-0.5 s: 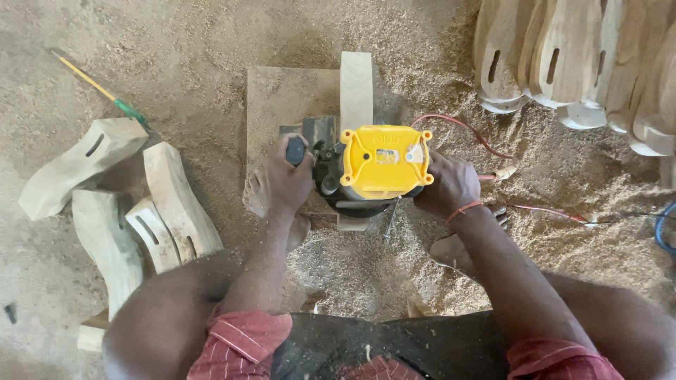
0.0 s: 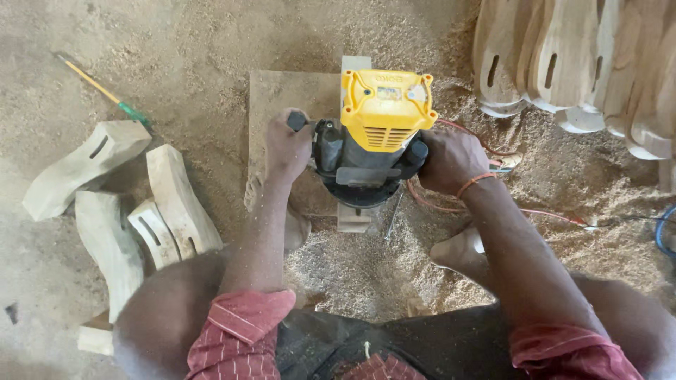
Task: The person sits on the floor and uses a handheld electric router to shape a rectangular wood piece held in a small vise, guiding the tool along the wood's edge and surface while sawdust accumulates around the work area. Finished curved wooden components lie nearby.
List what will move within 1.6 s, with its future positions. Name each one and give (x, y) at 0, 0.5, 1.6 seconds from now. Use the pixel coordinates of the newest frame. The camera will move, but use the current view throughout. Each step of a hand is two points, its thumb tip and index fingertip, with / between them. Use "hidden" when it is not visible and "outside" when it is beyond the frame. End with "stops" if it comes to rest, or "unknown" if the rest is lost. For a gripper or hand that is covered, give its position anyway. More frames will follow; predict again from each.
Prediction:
left hand: (314, 116)/(311, 119) (309, 129)/(311, 126) (310, 125)/(310, 123)

